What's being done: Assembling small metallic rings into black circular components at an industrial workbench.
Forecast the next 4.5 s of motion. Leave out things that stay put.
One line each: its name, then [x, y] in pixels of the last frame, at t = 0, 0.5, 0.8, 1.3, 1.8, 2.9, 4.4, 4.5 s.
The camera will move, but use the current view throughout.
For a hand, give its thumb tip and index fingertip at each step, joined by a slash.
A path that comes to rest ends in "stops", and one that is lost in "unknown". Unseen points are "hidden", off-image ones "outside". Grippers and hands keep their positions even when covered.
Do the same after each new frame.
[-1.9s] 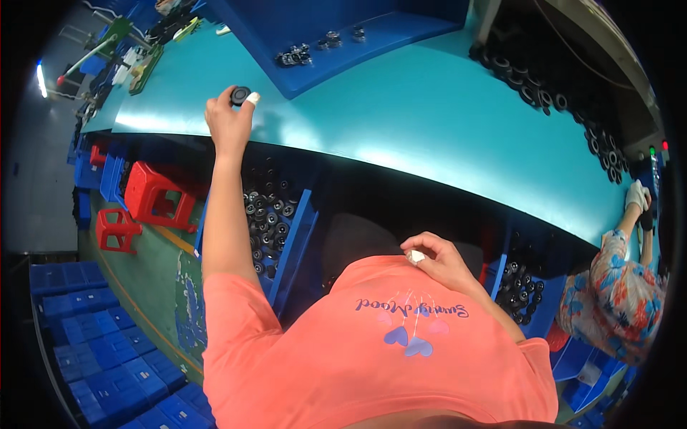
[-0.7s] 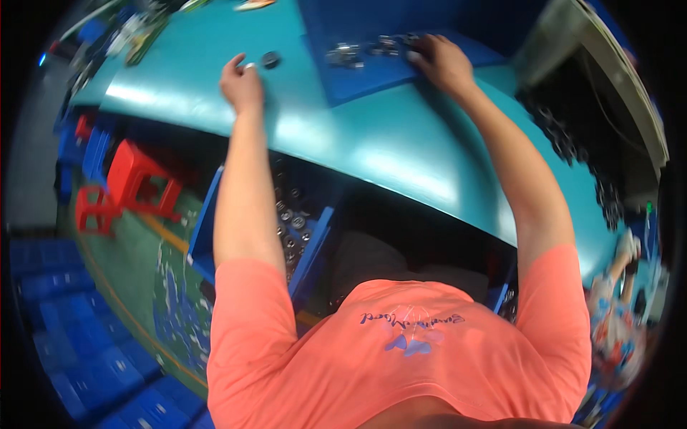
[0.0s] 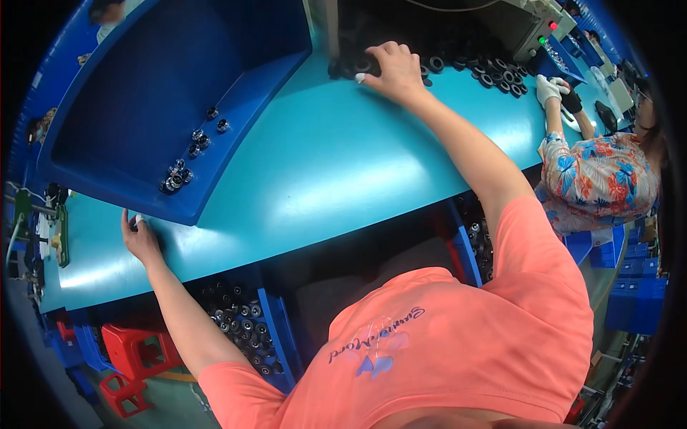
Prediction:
black rubber ring: [365, 66] [305, 119] [282, 155] [284, 159] [267, 168] [268, 169] [246, 172] [247, 171]
left hand: [138, 216]/[126, 208] [231, 193]/[219, 173] [285, 168]/[269, 144] [288, 173]/[275, 149] [248, 176]/[267, 153] [252, 178]/[260, 150] [227, 182]/[239, 156] [228, 181]/[240, 156]
right hand: [365, 76]/[370, 54] [321, 140]/[303, 109] [300, 171]/[277, 143] [300, 173]/[282, 148] [299, 169]/[283, 146] [297, 175]/[286, 157] [285, 159]/[274, 147] [285, 160]/[275, 149]

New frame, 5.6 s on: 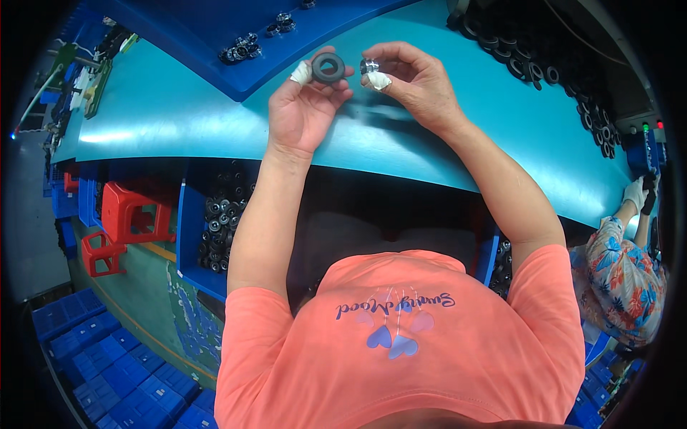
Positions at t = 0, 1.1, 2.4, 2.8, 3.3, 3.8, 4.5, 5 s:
black rubber ring: [327, 68] [314, 72] [318, 74] [328, 76] [332, 76] [344, 77] stops
small chrome hub: [369, 66] [365, 72] [361, 75] [361, 74] [363, 71] [360, 76] [346, 78] [348, 79]
left hand: [301, 65]/[330, 55] [296, 74]/[328, 62] [296, 67]/[327, 58] [304, 71]/[331, 60] [306, 75]/[329, 58] [328, 79]/[344, 59] [350, 81]/[354, 62] [350, 79]/[356, 62]
right hand: [368, 81]/[364, 58] [366, 86]/[362, 63] [363, 91]/[358, 66] [361, 93]/[358, 66] [364, 88]/[360, 60] [363, 90]/[363, 66] [366, 84]/[362, 55] [362, 94]/[356, 75]

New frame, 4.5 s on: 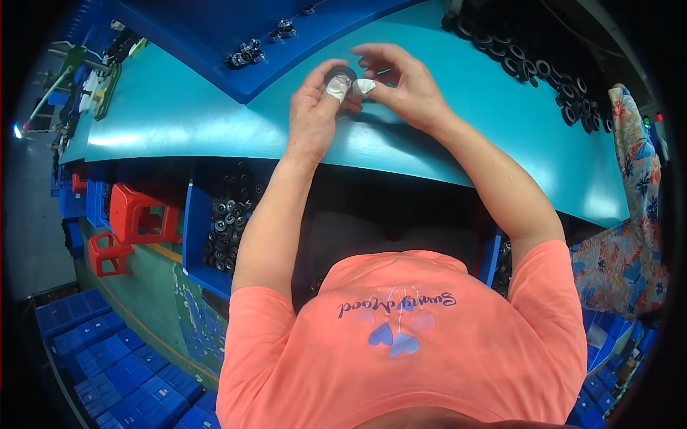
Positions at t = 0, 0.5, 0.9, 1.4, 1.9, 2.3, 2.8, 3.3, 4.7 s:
black rubber ring: [340, 80] [343, 81] [339, 85] [352, 81] [359, 84] [352, 80] [357, 80] stops
small chrome hub: [341, 80] [343, 81] [338, 84] [353, 81] [353, 81] [352, 80] [357, 79] stops
left hand: [345, 82]/[349, 65] [345, 81]/[351, 65] [340, 82]/[347, 68] [359, 88]/[353, 62] [366, 94]/[359, 68] [361, 91]/[356, 61] [368, 96]/[359, 64] [369, 98]/[361, 68] [367, 102]/[356, 78]
right hand: [359, 85]/[355, 58] [357, 95]/[352, 77] [355, 103]/[350, 85] [364, 84]/[358, 75] [360, 88]/[367, 75] [367, 80]/[360, 58] [368, 69]/[360, 60] [365, 65]/[356, 62] [370, 73]/[361, 60]

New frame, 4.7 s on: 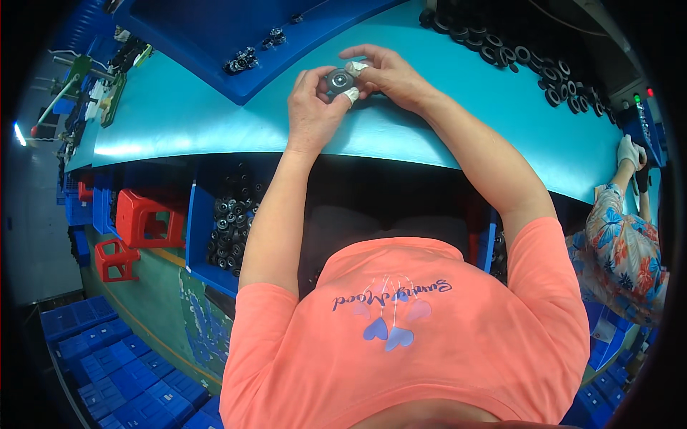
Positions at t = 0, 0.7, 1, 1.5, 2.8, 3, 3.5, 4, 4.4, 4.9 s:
black rubber ring: hidden hidden hidden hidden hidden hidden hidden hidden [412, 22] [338, 64]
left hand: [348, 96]/[337, 76] [348, 94]/[336, 72] [341, 97]/[336, 71] [346, 94]/[337, 69] [394, 79]/[401, 71] [393, 82]/[399, 78] [396, 77]/[401, 74] [396, 72]/[400, 67] [377, 67]/[369, 40] [351, 77]/[337, 55]
right hand: [347, 69]/[341, 59] [349, 65]/[341, 66] [347, 68]/[339, 67] [348, 70]/[337, 68] outside outside outside [469, 14]/[460, 8] [417, 28]/[413, 10] [361, 49]/[354, 42]

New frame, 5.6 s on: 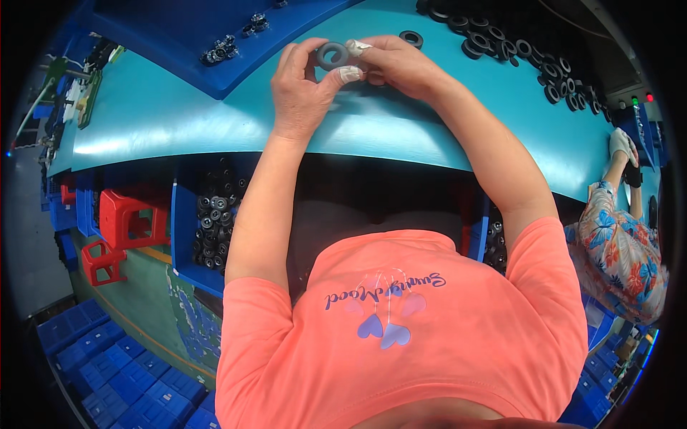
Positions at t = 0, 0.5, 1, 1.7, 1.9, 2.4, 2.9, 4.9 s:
black rubber ring: [333, 56] [333, 56] [322, 53] [288, 51] [273, 54] [283, 51] [309, 52] [311, 60]
small chrome hub: [281, 3] [281, 3] [281, 3] [281, 3] [288, 10] [321, 27] [323, 52] hidden
left hand: [362, 71]/[333, 47] [346, 70]/[339, 45] [317, 65]/[323, 38] [255, 53]/[300, 38] [241, 54]/[289, 40] [256, 50]/[290, 37] [302, 54]/[318, 35] [317, 63]/[314, 41]
right hand: [349, 48]/[343, 65] [345, 46]/[339, 64] [350, 59]/[336, 46] [302, 2]/outside [286, 8]/outside [321, 41]/[320, 19] [334, 61]/[324, 41] [333, 69]/[322, 53]

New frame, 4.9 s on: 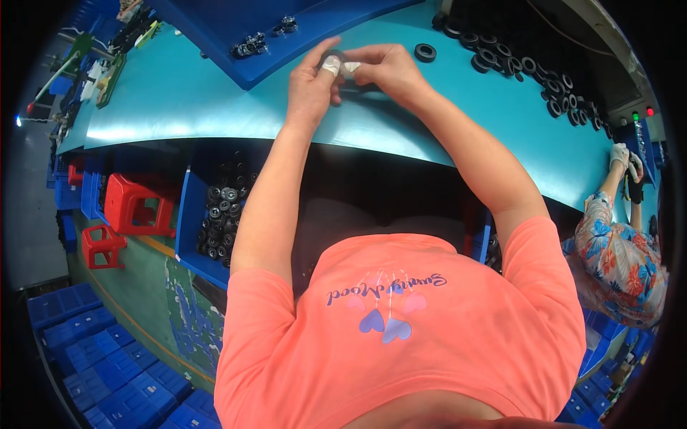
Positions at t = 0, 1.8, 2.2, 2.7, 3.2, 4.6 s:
black rubber ring: [334, 62] [239, 141] [233, 193] [226, 218] [235, 217] hidden
small chrome hub: hidden [240, 139] [234, 193] [226, 219] [234, 218] hidden
left hand: [339, 65]/[338, 46] [258, 152]/[244, 132] [247, 203]/[233, 182] [242, 231]/[222, 201] [218, 222]/[245, 209] [170, 232]/[178, 226]
right hand: [353, 71]/[343, 57] [346, 73]/[342, 64] [347, 70]/[341, 57] [323, 90]/[311, 82] [284, 209]/[275, 194] [234, 207]/[215, 169]

